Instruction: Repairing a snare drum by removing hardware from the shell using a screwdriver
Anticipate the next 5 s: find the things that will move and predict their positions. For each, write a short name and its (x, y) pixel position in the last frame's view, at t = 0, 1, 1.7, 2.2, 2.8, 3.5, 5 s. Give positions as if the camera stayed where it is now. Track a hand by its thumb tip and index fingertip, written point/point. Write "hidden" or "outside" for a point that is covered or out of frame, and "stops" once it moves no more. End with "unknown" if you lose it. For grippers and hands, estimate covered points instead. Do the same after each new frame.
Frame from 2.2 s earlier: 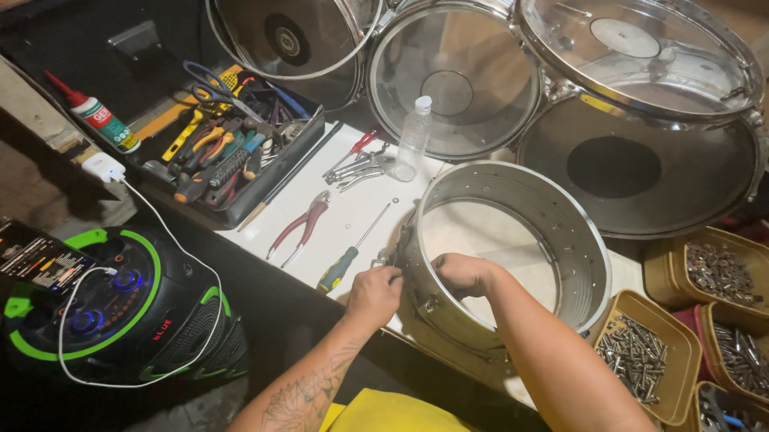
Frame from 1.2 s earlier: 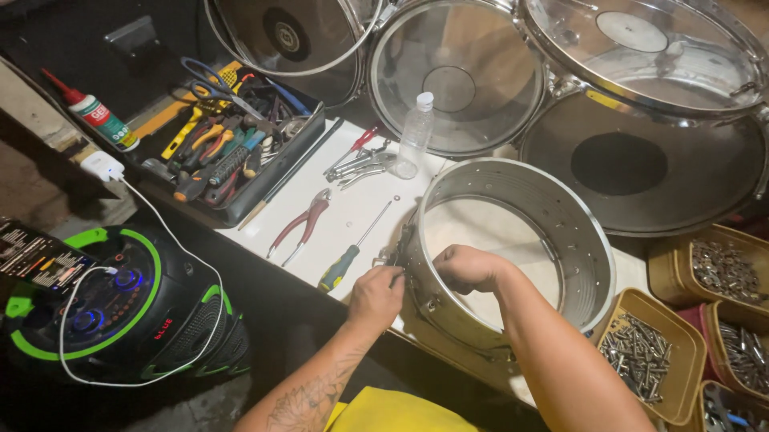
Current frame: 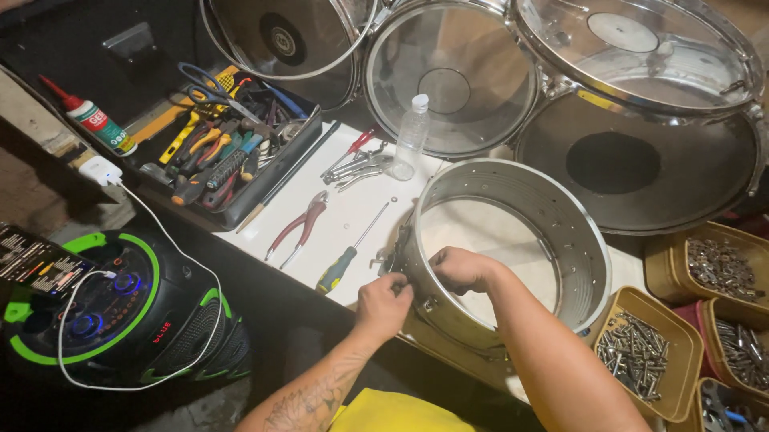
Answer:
left hand: (408, 287)/(406, 283) (406, 284)/(408, 287) (407, 288)/(409, 280) (408, 295)/(409, 287) (386, 302)/(386, 298) (412, 290)/(407, 287) (420, 323)/(421, 279)
right hand: (427, 279)/(431, 285) (433, 282)/(434, 287) (429, 270)/(427, 272) (430, 273)/(428, 277) (401, 271)/(402, 252) (385, 266)/(390, 256) (413, 266)/(409, 258)

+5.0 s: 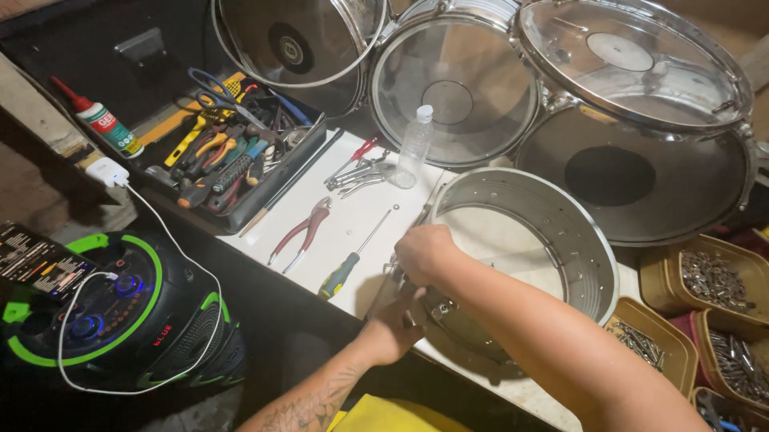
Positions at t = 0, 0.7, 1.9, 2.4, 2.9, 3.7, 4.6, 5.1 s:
left hand: (423, 329)/(424, 285) (382, 275)/(401, 265) (413, 273)/(409, 266) (406, 280)/(405, 275) (411, 274)/(409, 270) (412, 266)/(406, 263) (409, 271)/(406, 264) (408, 271)/(408, 266)
right hand: (416, 272)/(412, 264) (419, 265)/(419, 263) (448, 269)/(443, 269) (442, 270)/(441, 272) (431, 286)/(430, 282) (440, 294)/(445, 295) (440, 285)/(436, 287) (441, 275)/(436, 278)

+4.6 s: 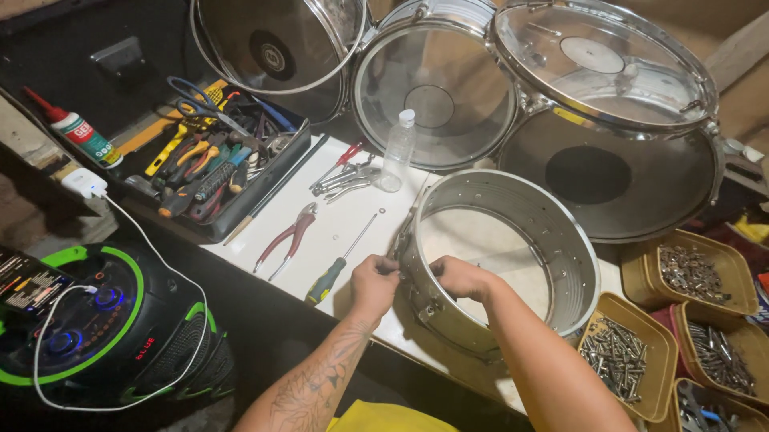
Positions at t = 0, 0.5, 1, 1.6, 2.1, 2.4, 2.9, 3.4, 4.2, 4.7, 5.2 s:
left hand: (396, 274)/(393, 267) (395, 275)/(395, 270) (392, 269)/(393, 265) (400, 269)/(396, 262) (400, 266)/(396, 264) (400, 269)/(398, 264) (401, 269)/(397, 263) (402, 266)/(397, 261) (402, 261)/(399, 252) (376, 270)/(379, 264) (407, 293)/(403, 280)
right hand: (427, 287)/(424, 290) (428, 277)/(423, 281) (420, 266)/(416, 273) (408, 284)/(434, 267) (422, 277)/(427, 270) (414, 281)/(427, 269) (418, 257)/(417, 269) (417, 268)/(419, 279) (407, 267)/(411, 277) (406, 261)/(415, 268) (407, 262)/(411, 269)

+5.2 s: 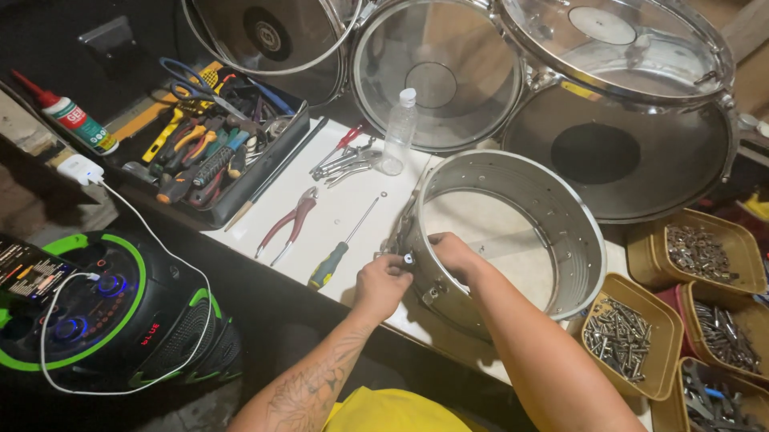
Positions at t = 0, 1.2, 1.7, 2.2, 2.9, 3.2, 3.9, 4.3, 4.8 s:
chrome snare strainer hardware: (387, 250) hidden (384, 252) (384, 264) (380, 264) (381, 266) (387, 271) stops
left hand: (409, 277)/(405, 264) (403, 269)/(397, 250) (398, 261)/(377, 238) (389, 274)/(389, 264) (383, 270)/(383, 263) (387, 275)/(385, 265) (381, 279)/(382, 268) (380, 274)/(384, 263) (394, 281)/(397, 265)
right hand: (409, 246)/(414, 253) (405, 247)/(406, 255) (406, 253)/(409, 254) (407, 253)/(410, 251) (407, 252)/(409, 251) (408, 252)/(410, 250) (414, 254)/(416, 262) (424, 251)/(425, 258) (419, 249)/(422, 258)

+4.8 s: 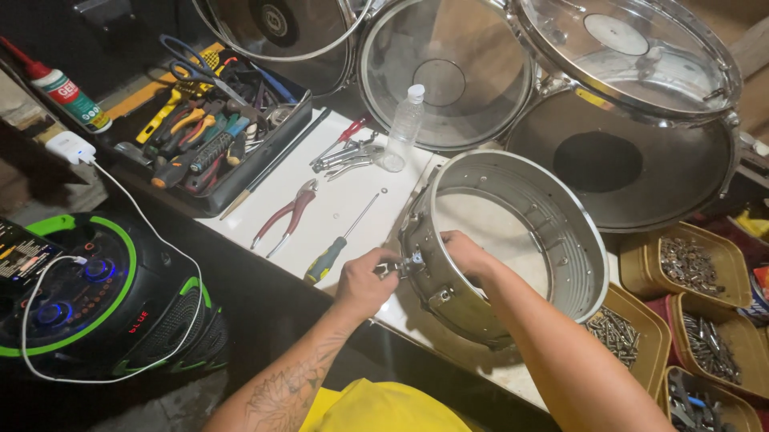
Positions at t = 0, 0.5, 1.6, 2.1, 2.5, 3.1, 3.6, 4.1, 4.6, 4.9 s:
left hand: (394, 279)/(398, 264) (402, 272)/(396, 254) (409, 275)/(402, 263) (411, 270)/(399, 261) (409, 281)/(402, 269) (414, 283)/(405, 269) (412, 285)/(405, 272) (403, 291)/(397, 274) stops

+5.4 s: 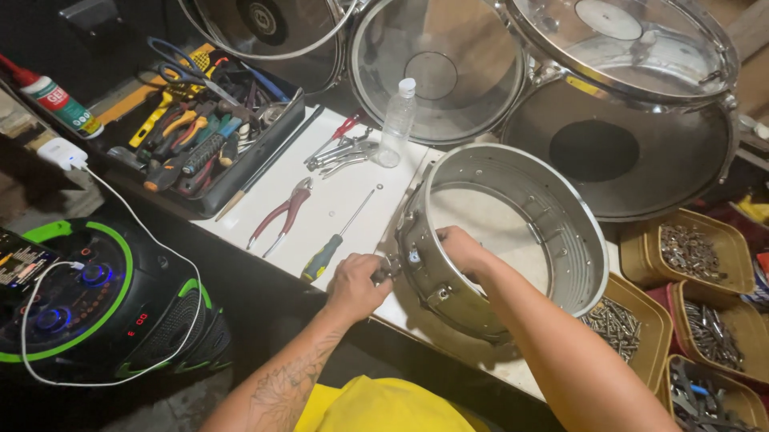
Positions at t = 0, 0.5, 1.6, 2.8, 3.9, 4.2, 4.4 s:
chrome snare strainer hardware: (386, 270) (380, 273) (400, 257) (404, 267) stops
left hand: (390, 284)/(379, 279) (393, 283)/(376, 254) (412, 265)/(409, 248) (413, 279)/(409, 250) stops
right hand: (420, 248)/(421, 252) (410, 255)/(412, 258) (420, 254)/(417, 249) (419, 262)/(416, 258) (431, 273)/(434, 276) (433, 263)/(429, 262) (431, 265)/(427, 264)

